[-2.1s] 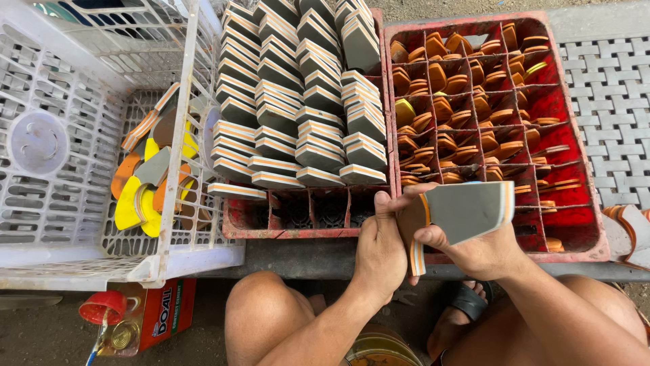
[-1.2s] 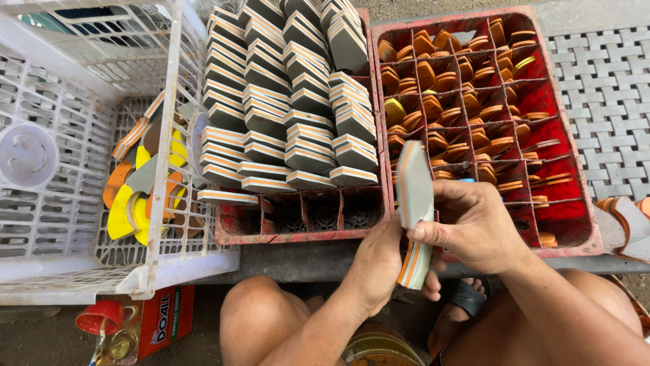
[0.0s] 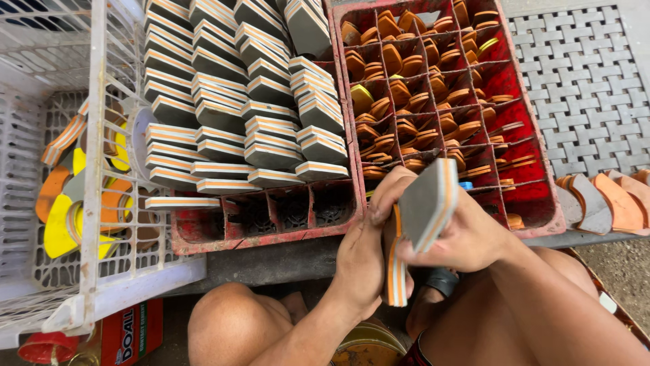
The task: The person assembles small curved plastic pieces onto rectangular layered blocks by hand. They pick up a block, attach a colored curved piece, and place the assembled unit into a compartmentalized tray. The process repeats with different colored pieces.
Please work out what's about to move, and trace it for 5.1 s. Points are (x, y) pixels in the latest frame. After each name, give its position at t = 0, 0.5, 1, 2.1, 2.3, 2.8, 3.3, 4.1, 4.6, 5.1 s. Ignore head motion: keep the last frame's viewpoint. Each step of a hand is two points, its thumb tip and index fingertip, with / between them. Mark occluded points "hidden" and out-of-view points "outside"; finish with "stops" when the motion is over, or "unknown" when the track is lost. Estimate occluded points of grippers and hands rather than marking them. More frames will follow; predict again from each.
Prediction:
gray layered knife-shaped block with brown grip: (416, 226) (435, 229) (451, 197) (329, 224) (316, 231) (303, 233) (315, 232) (378, 191) (411, 166) (419, 162)
brown and orange curved piece: hidden hidden hidden (526, 213) (526, 213) (526, 213) (526, 214) (563, 178) (453, 189) (434, 198)
left hand: (371, 206)/(408, 214) (396, 210)/(421, 237) (402, 205)/(443, 244) (329, 231)/(351, 219) (330, 238)/(339, 220) (324, 249)/(336, 227) (333, 244)/(341, 229) (380, 209)/(388, 191) (421, 184)/(422, 171) (422, 184)/(421, 162)
right hand: (394, 257)/(379, 216) (510, 174)/(411, 214) (484, 106)/(431, 170) (548, 194)/(547, 187) (549, 197)/(547, 182) (540, 212)/(528, 187) (538, 215)/(525, 188) (591, 143)/(582, 128) (446, 189)/(443, 157) (437, 184)/(431, 159)

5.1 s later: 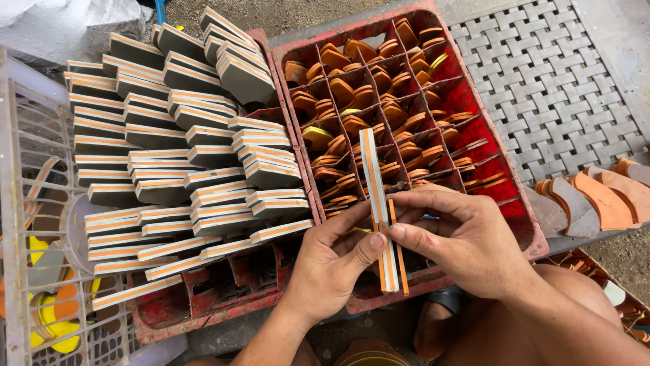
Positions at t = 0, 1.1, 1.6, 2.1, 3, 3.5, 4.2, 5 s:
gray layered knife-shaped block with brown grip: (378, 208) (383, 210) (382, 211) (390, 208) (385, 220) (407, 195) (414, 196) (400, 206)
brown and orange curved piece: (398, 247) (396, 249) (396, 249) (393, 250) (395, 248) (414, 246) (405, 245) (400, 245)
left hand: (381, 238)/(383, 204) (382, 240)/(384, 204) (382, 240)/(386, 205) (389, 246)/(388, 195) (392, 271)/(375, 191) (396, 253)/(395, 250) (414, 295)/(397, 220) (402, 268)/(367, 267)
right hand: (399, 231)/(391, 200) (396, 230)/(389, 199) (396, 230)/(389, 199) (396, 228)/(392, 198) (404, 231)/(393, 201) (413, 216)/(425, 203) (422, 232)/(426, 190) (423, 220)/(412, 190)

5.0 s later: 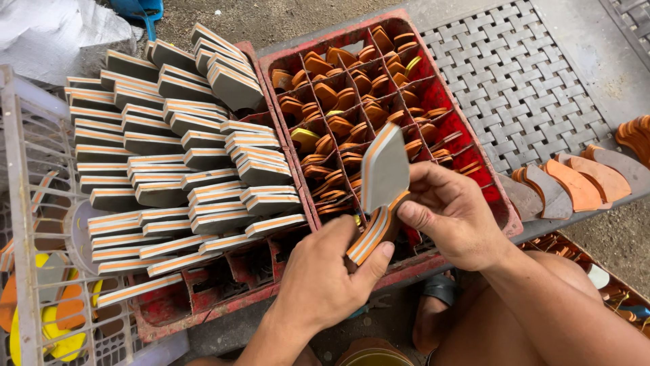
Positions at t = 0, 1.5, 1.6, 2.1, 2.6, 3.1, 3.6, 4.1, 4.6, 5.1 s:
gray layered knife-shaped block with brown grip: (382, 193) (395, 275) (393, 275) (294, 221) hidden hidden hidden hidden hidden hidden
brown and orange curved piece: (384, 229) (391, 308) (392, 309) hidden hidden hidden hidden hidden hidden hidden
gray layered knife-shaped block: (274, 226) (274, 226) (274, 226) (274, 226) (274, 226) (277, 220) (247, 250) (416, 266) (359, 228) (365, 233)
left hand: (387, 250)/(356, 253) (366, 230)/(383, 242) (368, 227)/(387, 240) (249, 226)/(303, 224) (180, 278)/(162, 270) (268, 237)/(249, 218) (210, 273)/(185, 245) (410, 298)/(411, 267) (365, 250)/(360, 222) (369, 252)/(364, 228)
right hand: (403, 204)/(392, 178) (478, 229)/(373, 230) (470, 228)/(373, 231) (402, 121)/(398, 124) (457, 184)/(464, 177) (448, 188)/(455, 184) (432, 223)/(428, 185) (441, 244)/(420, 234) (477, 229)/(476, 220) (470, 228)/(470, 219)

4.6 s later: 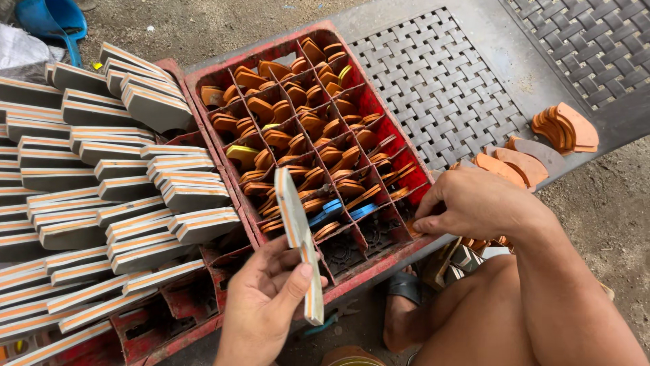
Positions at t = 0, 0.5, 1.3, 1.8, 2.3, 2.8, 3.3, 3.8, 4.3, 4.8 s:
gray layered knife-shaped block: (300, 244) (307, 248) (306, 247) (306, 245) (307, 246) (306, 244) (310, 191) (319, 193) stops
orange curved piece: (415, 228) (415, 228) (415, 228) (415, 228) (417, 223) (419, 202) (387, 195) (349, 214) (336, 220) (336, 221)
left hand: (306, 267)/(302, 237) (310, 268)/(308, 242) (309, 264)/(307, 240) (308, 264)/(308, 242) (308, 265)/(308, 244) (306, 265)/(307, 243) (315, 214)/(316, 193) (321, 221)/(318, 192) stops
right hand: (413, 230)/(413, 220) (408, 230)/(408, 220) (430, 214)/(409, 202) (440, 217)/(407, 204) (441, 219)/(414, 203) (439, 199)/(425, 187) (375, 178)/(373, 151) (348, 207)/(342, 176) (339, 208)/(335, 184) (337, 209)/(334, 182)

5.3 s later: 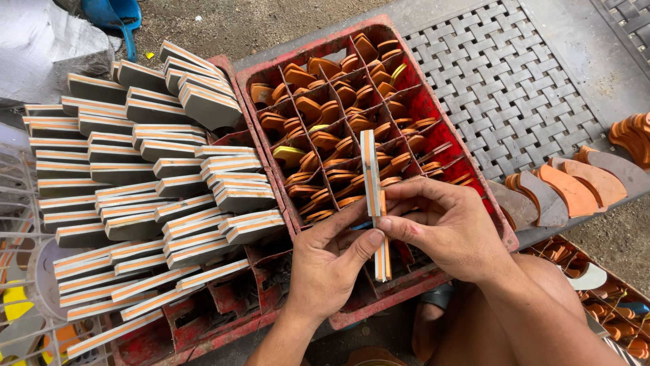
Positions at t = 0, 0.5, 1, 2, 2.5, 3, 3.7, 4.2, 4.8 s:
gray layered knife-shaped block: (375, 204) (375, 206) (374, 194) (368, 188) (367, 190) (364, 189) (375, 202) (391, 172) (419, 173)
orange curved piece: (386, 234) (385, 236) (382, 224) (378, 222) (379, 223) (378, 226) (388, 233) (395, 217) (403, 228)
left hand: (378, 235)/(373, 201) (379, 237)/(375, 199) (378, 239)/(377, 189) (375, 228)/(372, 186) (375, 230)/(372, 189) (373, 233)/(373, 187) (382, 241)/(368, 189) (384, 234)/(380, 226) (413, 278)/(389, 209)
right hand: (389, 221)/(385, 193) (389, 224)/(384, 196) (384, 228)/(383, 182) (377, 277)/(380, 178) (378, 274)/(380, 180) (379, 278)/(380, 177) (389, 225)/(385, 201) (409, 202)/(412, 185) (435, 216)/(445, 203)

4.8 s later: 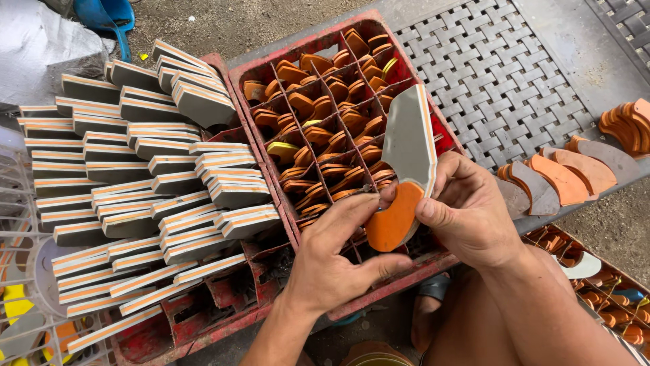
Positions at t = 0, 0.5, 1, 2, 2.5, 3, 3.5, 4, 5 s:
gray layered knife-shaped block: (408, 163) (401, 166) (411, 157) (415, 180) (415, 184) (296, 230) (300, 259) (292, 254) (313, 195)
orange curved piece: (394, 218) (393, 217) (379, 200) hidden hidden hidden hidden hidden (317, 230)
brown and orange curved piece: hidden hidden hidden (463, 235) (463, 235) (463, 235) (461, 232) (455, 212) (329, 232)
left hand: (405, 267)/(380, 200) (404, 261)/(380, 200) (392, 230)/(365, 193) (372, 228)/(374, 218) (374, 231)/(373, 218) (292, 297)/(295, 266) (292, 305)/(292, 289) (254, 309)/(273, 265) (335, 257)/(324, 208)
right hand: (425, 205)/(435, 192) (419, 200)/(432, 191) (404, 203)/(413, 190) (382, 190)/(375, 181) (381, 197)/(373, 184) (487, 231)/(478, 221) (476, 241)/(467, 238) (483, 208)/(460, 198) (340, 242)/(329, 191)

